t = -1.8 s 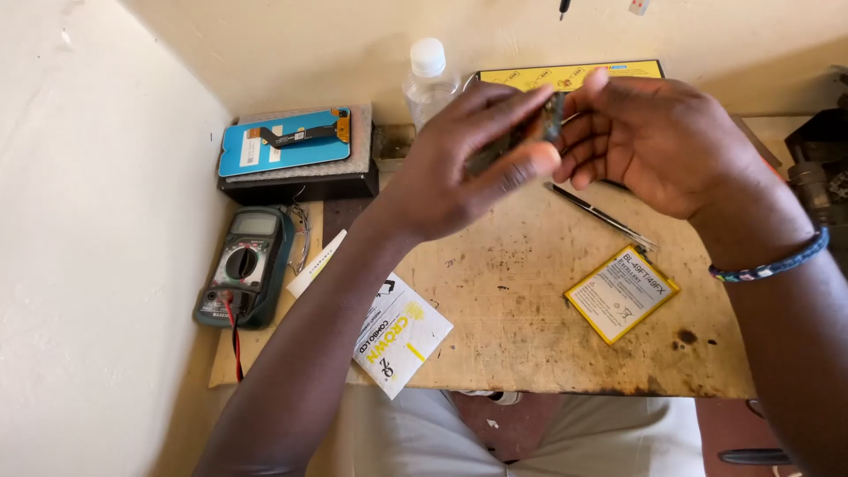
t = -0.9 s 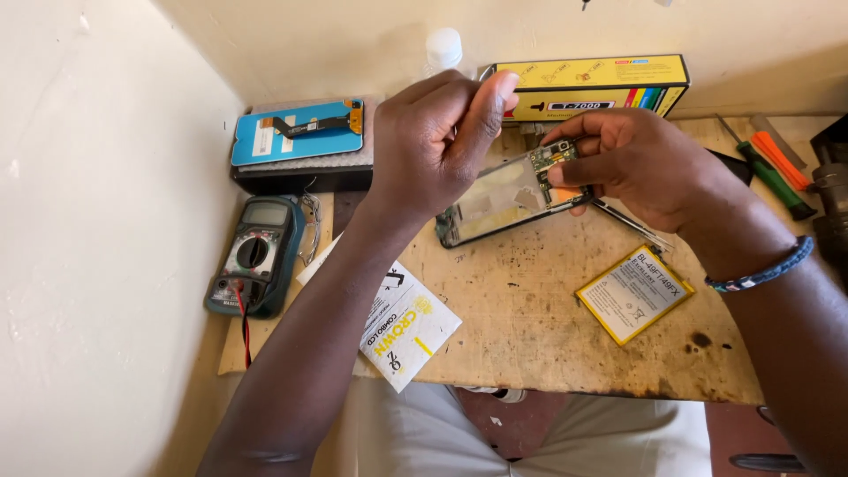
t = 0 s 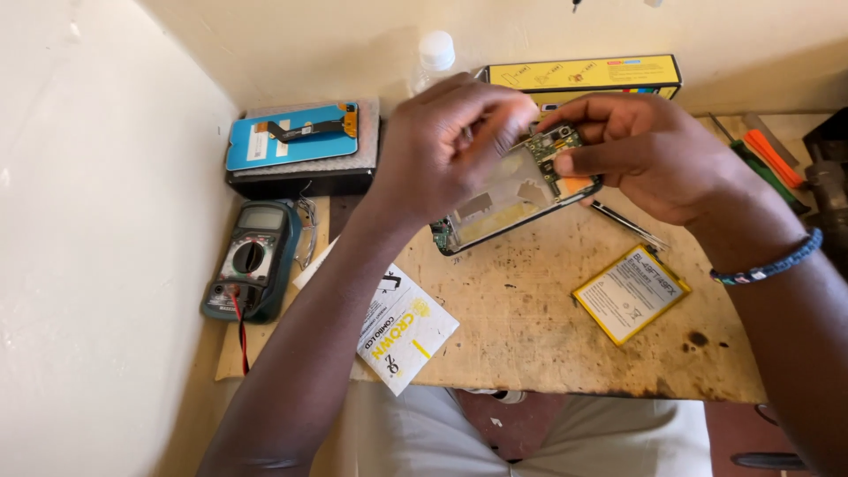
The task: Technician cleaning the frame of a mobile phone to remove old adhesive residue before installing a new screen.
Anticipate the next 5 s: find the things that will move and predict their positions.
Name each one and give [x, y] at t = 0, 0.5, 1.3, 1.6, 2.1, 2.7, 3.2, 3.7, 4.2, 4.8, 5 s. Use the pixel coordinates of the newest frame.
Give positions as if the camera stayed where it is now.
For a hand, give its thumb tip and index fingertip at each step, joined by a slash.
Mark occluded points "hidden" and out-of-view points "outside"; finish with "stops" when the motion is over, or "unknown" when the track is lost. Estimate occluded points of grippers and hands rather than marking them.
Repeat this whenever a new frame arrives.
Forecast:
phone frame with grey metal plate: [510, 191] [529, 153] [515, 140] [524, 158] [521, 146] [513, 139] [518, 142] [509, 135] [497, 128] stops
metal tweezers: [619, 219] [619, 219] [619, 219] [619, 219] [619, 219] [619, 219] [619, 219] [619, 219] [596, 128] [658, 71] [662, 91]
left hand: [522, 113]/[532, 112] [559, 163]/[569, 67] [484, 92]/[551, 40] [513, 109]/[575, 62] [495, 100]/[557, 46] [481, 89]/[540, 34] [491, 93]/[546, 39] [480, 90]/[535, 33] [456, 76]/[510, 22] [451, 57]/[509, 16] [449, 56]/[505, 13]
right hand: [558, 164]/[538, 130] [628, 75]/[563, 86] [606, 79]/[593, 83] [584, 78]/[602, 87] [603, 82]/[598, 73] [584, 83]/[575, 85] [599, 79]/[588, 75] [590, 187]/[617, 195] [594, 131]/[586, 123] [607, 80]/[675, 59] [615, 82]/[622, 76]

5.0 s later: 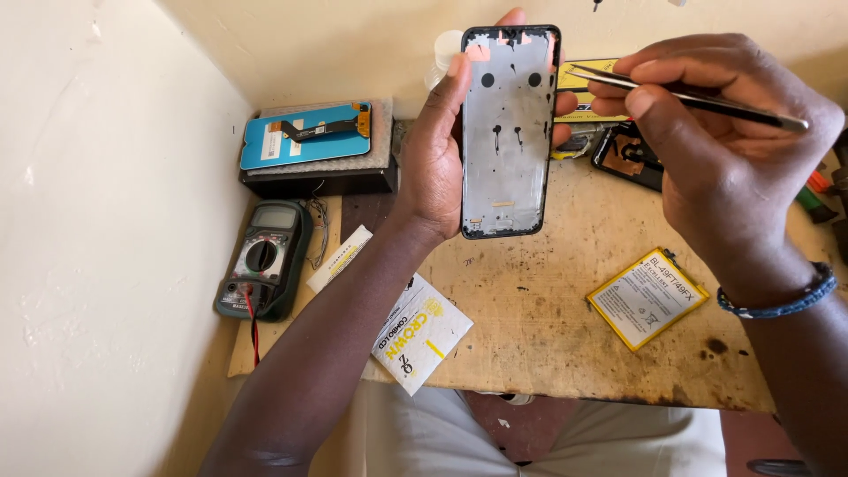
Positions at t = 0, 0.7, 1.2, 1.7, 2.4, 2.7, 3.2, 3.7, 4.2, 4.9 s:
phone frame with grey metal plate: [507, 131] [485, 113] [486, 115] [499, 127] [502, 134] [496, 128] [495, 129] [511, 134] [504, 129] [506, 126]
metal tweezers: [689, 98] [630, 160] [607, 168] [602, 174] [601, 168] [597, 168] [609, 140] [596, 139] [611, 130] [575, 151]
left hand: [462, 59]/[519, 15] [430, 48]/[516, 25] [434, 56]/[519, 33] [461, 66]/[511, 19] [470, 74]/[508, 24] [463, 67]/[500, 18] [459, 69]/[494, 19] [493, 88]/[510, 24] [482, 86]/[498, 20] [485, 93]/[491, 22]
right hand: [633, 85]/[641, 80] [561, 157]/[570, 163] [550, 161]/[559, 167] [549, 169]/[539, 172] [546, 173]/[533, 170] [531, 175]/[526, 177] [537, 153]/[553, 150] [531, 151]/[540, 163] [545, 139]/[551, 147] [519, 166]/[525, 181]

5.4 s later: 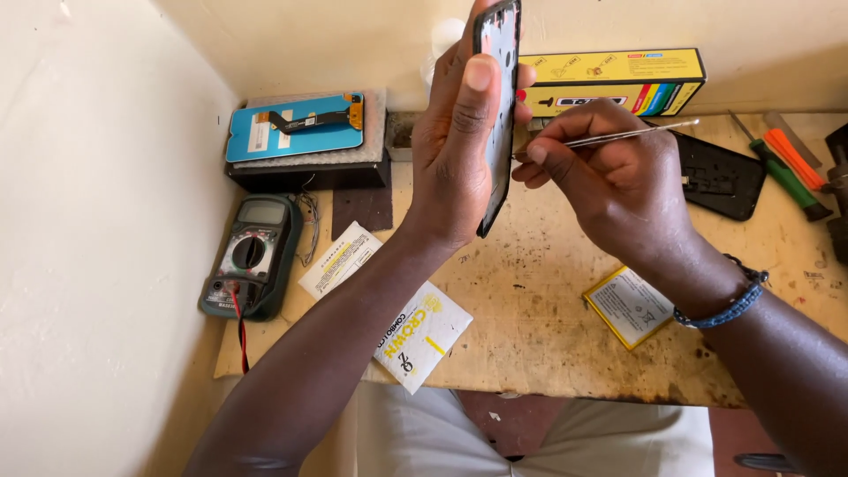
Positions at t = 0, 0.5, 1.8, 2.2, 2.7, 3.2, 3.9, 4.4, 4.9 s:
phone frame with grey metal plate: [501, 117] [507, 113] [495, 113] [498, 117] [499, 118] [496, 115] [488, 108] [471, 99] [459, 94]
metal tweezers: [606, 138] [583, 146] [591, 145] [593, 148] [594, 144] [605, 135] [628, 106] [621, 112] [617, 135]
left hand: [474, 73]/[491, 9] [494, 86]/[489, 7] [468, 73]/[495, 17] [469, 70]/[483, 8] [464, 69]/outside [461, 67]/outside [429, 61]/outside [400, 49]/[487, 6] [383, 47]/[484, 2]
right hand: [537, 145]/[541, 145] [520, 163]/[520, 180] [524, 155]/[521, 164] [524, 151]/[526, 156] [528, 152]/[530, 159] [535, 143]/[536, 150] [558, 123]/[555, 149] [557, 145]/[568, 129] [533, 162]/[554, 151]

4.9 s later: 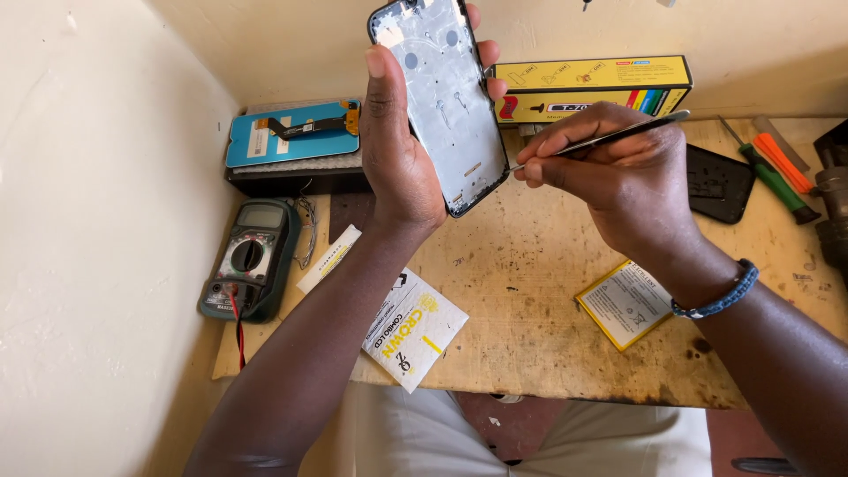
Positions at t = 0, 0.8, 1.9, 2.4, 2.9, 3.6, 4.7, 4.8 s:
metal tweezers: [599, 140] [596, 135] [595, 128] [592, 133] [591, 145] [584, 151] [595, 146] [593, 148]
left hand: [371, 59]/[467, 15] [368, 62]/[426, 2] [363, 59]/outside [373, 68]/outside [384, 81]/outside [393, 87]/outside [375, 83]/outside [374, 82]/outside
right hand: [520, 167]/[539, 157] [531, 163]/[542, 150] [536, 154]/[547, 148] [525, 161]/[532, 158] [522, 167]/[545, 160] [512, 173]/[526, 167] [519, 169]/[549, 164] [518, 171]/[549, 164]

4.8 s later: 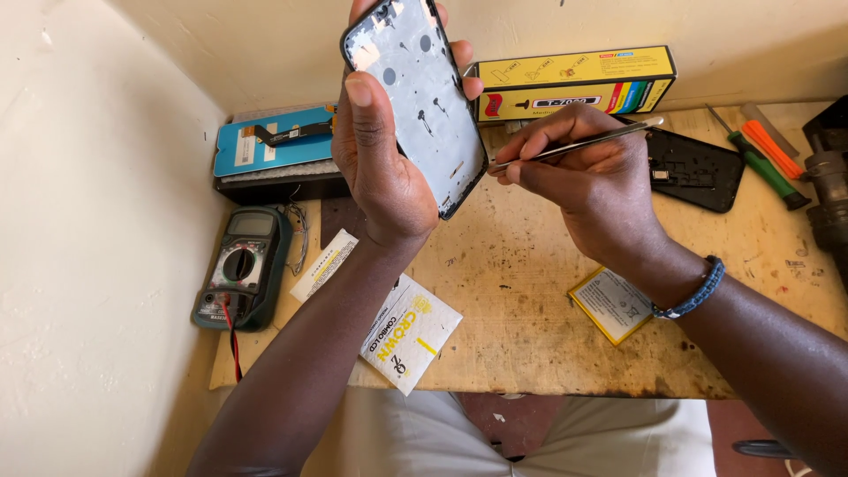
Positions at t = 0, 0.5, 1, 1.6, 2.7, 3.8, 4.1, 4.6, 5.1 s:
metal tweezers: [576, 144] [567, 161] [564, 161] [573, 144] [561, 163] [582, 167] [559, 189] [534, 232] [609, 161]
left hand: [349, 88]/outside [365, 97]/[381, 2] [364, 94]/[378, 2] [357, 93]/[369, 0] [366, 97]/[374, 1] [353, 81]/outside [356, 74]/outside [358, 68]/outside [339, 68]/outside
right hand: [503, 169]/[533, 162] [496, 177]/[508, 169] [496, 175]/[509, 171] [500, 167]/[517, 161] [486, 181]/[505, 178] [504, 164]/[516, 163] [527, 149]/[495, 155] [497, 167]/[494, 177] [532, 121]/[509, 145]

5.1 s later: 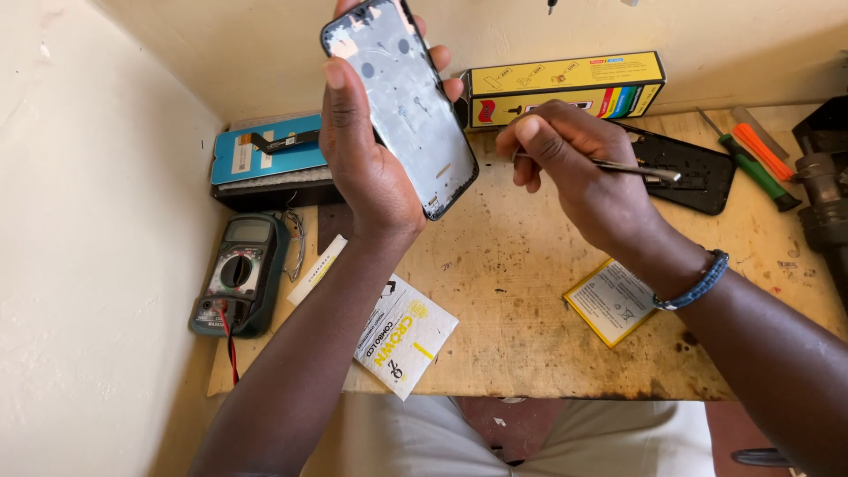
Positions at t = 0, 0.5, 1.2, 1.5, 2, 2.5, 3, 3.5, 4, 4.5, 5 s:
phone frame with grey metal plate: [405, 107] [393, 103] [393, 106] [394, 106] [400, 111] [399, 112] [402, 111] [418, 113] [429, 116] [443, 123] [443, 125]
metal tweezers: [599, 164] [564, 155] [568, 153] [567, 152] [566, 155] [571, 157] [547, 183] [567, 171] [579, 151] [575, 168] [566, 178]
left hand: [331, 76]/[362, 6] [318, 78]/[341, 5] [312, 77]/[342, 12] [311, 76]/[342, 7] [319, 74]/[352, 13] [319, 75]/[363, 16] [327, 81]/[352, 10] [354, 79]/[410, 30] [360, 68]/[431, 28] [382, 74]/[419, 18] [392, 72]/[418, 19]
right hand: [523, 125]/[501, 149] [490, 172]/[495, 159] [495, 168]/[500, 156] [494, 168]/[497, 159] [490, 168]/[496, 153] [489, 171]/[494, 157] [485, 168]/[482, 167] [531, 152]/[523, 159] [517, 134]/[494, 109] [503, 154]/[506, 143] [498, 167]/[498, 157]

